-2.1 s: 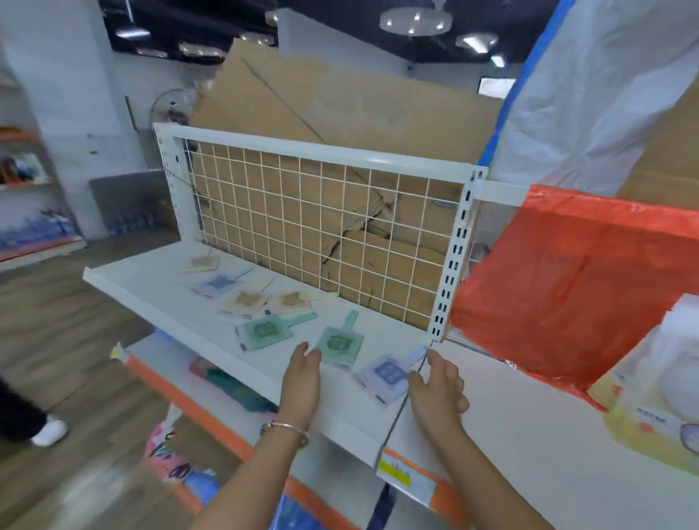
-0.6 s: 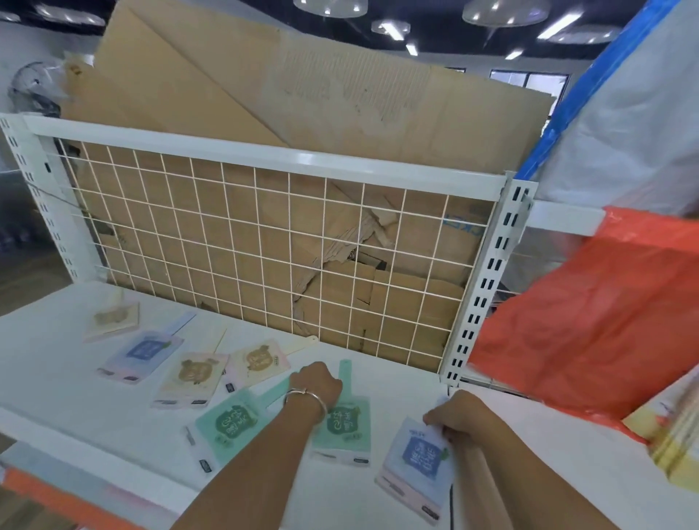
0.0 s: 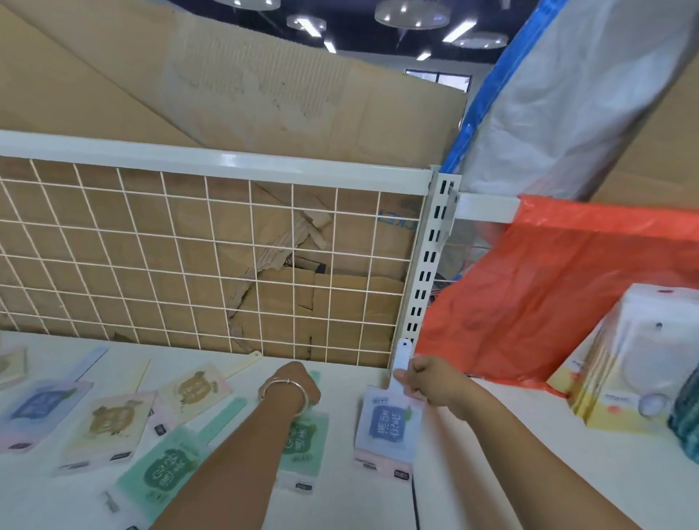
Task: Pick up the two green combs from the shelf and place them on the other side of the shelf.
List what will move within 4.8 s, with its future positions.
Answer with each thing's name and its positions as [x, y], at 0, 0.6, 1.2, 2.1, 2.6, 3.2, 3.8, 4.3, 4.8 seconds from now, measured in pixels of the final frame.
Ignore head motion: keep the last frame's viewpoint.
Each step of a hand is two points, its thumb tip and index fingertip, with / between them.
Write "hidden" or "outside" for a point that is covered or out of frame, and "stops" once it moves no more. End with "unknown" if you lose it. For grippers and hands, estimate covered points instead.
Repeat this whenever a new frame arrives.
blue packaged comb: [389, 424] [492, 366] [506, 370] hidden hidden hidden hidden hidden hidden
green packaged comb: [303, 439] [391, 396] [491, 385] [504, 375] [499, 375] [494, 373] [494, 371] [500, 369] [493, 368]
left hand: [313, 397]/[302, 386] [397, 346]/[385, 362] [477, 344]/[486, 358] [472, 355]/[479, 352] [480, 373]/[481, 366] [471, 377]/[481, 371] [474, 368]/[479, 362] [455, 378]/[440, 368] [205, 449]/[182, 439]
right hand: [395, 370]/[417, 381] [502, 333]/[512, 346] [516, 340]/[506, 333] [528, 359]/[517, 357] [525, 364]/[522, 351] [514, 375]/[512, 368] [514, 377]/[511, 370] [515, 403]/[509, 400] [286, 418]/[295, 436]

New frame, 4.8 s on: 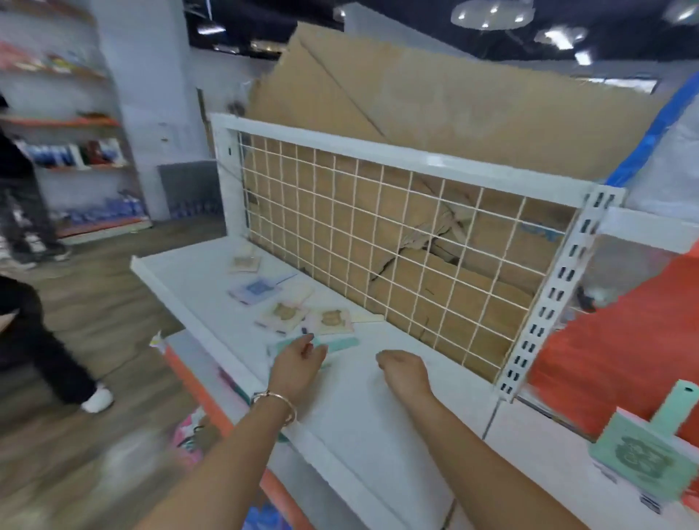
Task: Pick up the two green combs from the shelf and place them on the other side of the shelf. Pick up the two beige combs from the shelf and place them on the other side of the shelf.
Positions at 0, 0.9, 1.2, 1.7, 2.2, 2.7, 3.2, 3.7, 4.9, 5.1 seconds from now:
green packaged comb: [310, 349] [310, 349] [305, 357] [309, 357] [301, 353] [304, 336] [388, 384] [617, 488] [669, 444] [672, 443]
beige packaged comb: [284, 314] [284, 314] [284, 314] [293, 316] [294, 314] [280, 308] [316, 288] [492, 413] [580, 447] [583, 452]
left hand: [323, 344]/[314, 334] [243, 309]/[249, 313] [260, 314]/[264, 309] [292, 309]/[283, 300] [291, 305]/[284, 302] [286, 292]/[285, 291] [327, 266]/[328, 273] [485, 386]/[493, 392] [565, 422]/[569, 434] [570, 426]/[573, 436]
right hand: [380, 358]/[381, 374] [350, 342]/[347, 345] [328, 335]/[335, 349] [319, 338]/[331, 338] [323, 336]/[335, 342] [355, 332]/[350, 332] [455, 380]/[444, 384] [688, 455]/[663, 436] [687, 435]/[675, 427] [680, 428]/[677, 425]

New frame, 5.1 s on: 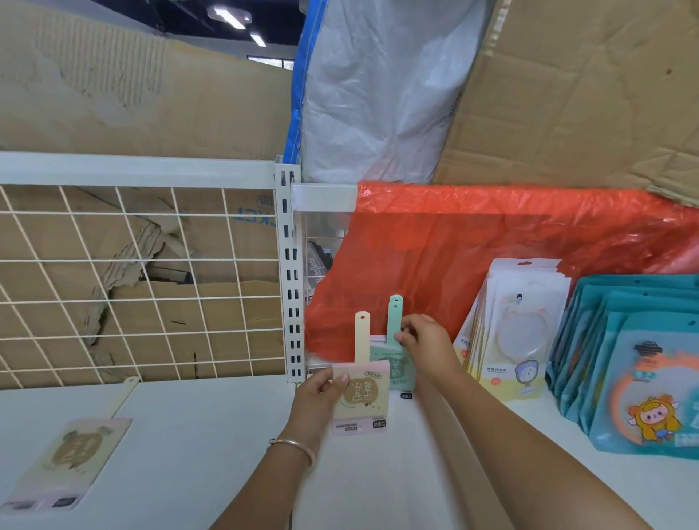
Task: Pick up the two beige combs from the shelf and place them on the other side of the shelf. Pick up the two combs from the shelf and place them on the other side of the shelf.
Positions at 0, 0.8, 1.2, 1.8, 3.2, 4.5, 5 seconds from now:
green packaged comb: [395, 364] [396, 337] [396, 337] hidden hidden hidden hidden
beige packaged comb: [360, 392] [391, 371] [398, 370] [393, 364] stops
left hand: [346, 377]/[351, 383] [377, 359]/[382, 354] [371, 363]/[369, 344] [374, 345]/[382, 347] [293, 401]/[289, 395] outside outside
right hand: [400, 330]/[399, 329] [411, 371]/[415, 373] [402, 385]/[418, 373] [407, 378]/[403, 356] [350, 401]/[339, 400] [57, 384]/[54, 398] [80, 411]/[106, 413]

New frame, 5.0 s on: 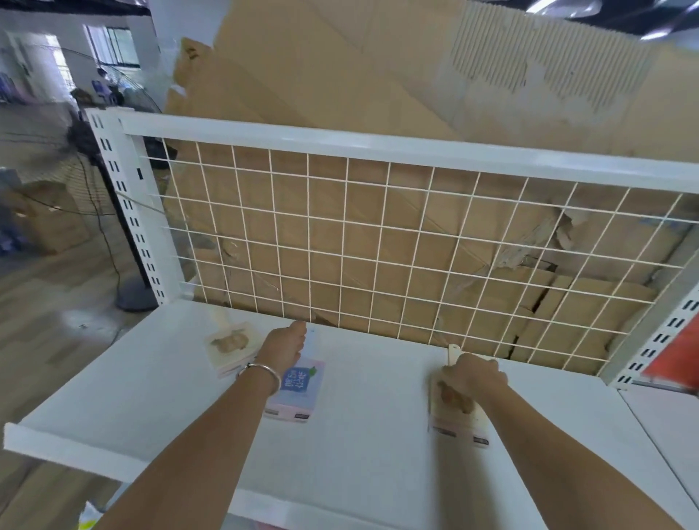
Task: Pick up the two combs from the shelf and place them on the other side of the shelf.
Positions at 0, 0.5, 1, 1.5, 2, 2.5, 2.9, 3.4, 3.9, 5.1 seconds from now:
beige packaged comb: [457, 401] [457, 401] [457, 399] [458, 406] [456, 399] [602, 418] outside outside outside outside
blue packaged comb: [296, 382] [296, 382] [305, 387] [306, 388] [340, 379] [487, 386] outside outside outside outside
left hand: [305, 327]/[302, 337] [289, 345]/[290, 341] [318, 356]/[308, 352] [325, 357]/[314, 353] [359, 333]/[350, 341] [496, 327]/[487, 342] outside outside outside outside
right hand: [450, 366]/[457, 372] [454, 374]/[464, 370] [456, 369]/[467, 367] [443, 377]/[455, 374] [444, 350]/[457, 363] [615, 361]/[611, 381] outside outside outside outside

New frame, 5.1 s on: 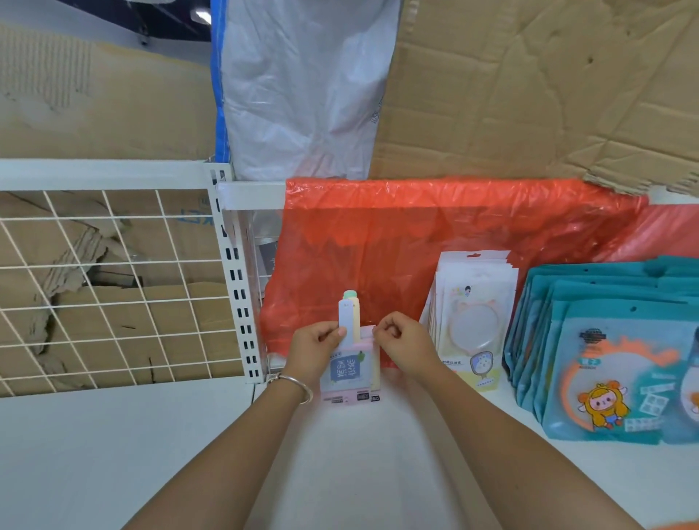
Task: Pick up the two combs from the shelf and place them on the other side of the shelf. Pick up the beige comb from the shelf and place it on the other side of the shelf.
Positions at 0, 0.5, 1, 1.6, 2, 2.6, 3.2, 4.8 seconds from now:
blue packaged comb: [346, 368] [350, 372] [355, 373] [361, 375] [357, 375] [354, 364] [347, 365] [347, 365]
left hand: [343, 331]/[349, 340] [340, 336]/[343, 328] [334, 345]/[352, 358] [338, 342]/[347, 348] [333, 388]/[336, 389] [330, 374]/[332, 369] [320, 388]/[300, 369] outside
right hand: [377, 331]/[379, 334] [367, 357]/[379, 352] [375, 349]/[379, 346] [376, 358]/[387, 349] [371, 389]/[373, 375] [369, 374]/[377, 368] [387, 385]/[383, 386] outside

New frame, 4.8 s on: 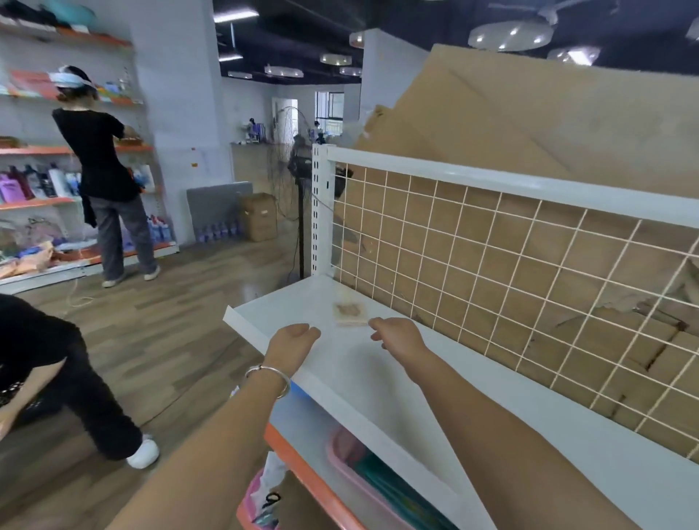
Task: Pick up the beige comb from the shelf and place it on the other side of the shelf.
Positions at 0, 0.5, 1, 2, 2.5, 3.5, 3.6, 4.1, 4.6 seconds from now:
beige packaged comb: [349, 311] [349, 311] [352, 318] [382, 321] [593, 416] outside outside outside outside
left hand: [323, 330]/[319, 334] [320, 285]/[322, 292] [324, 279]/[321, 279] [362, 283]/[356, 292] [534, 324]/[519, 339] outside outside outside outside

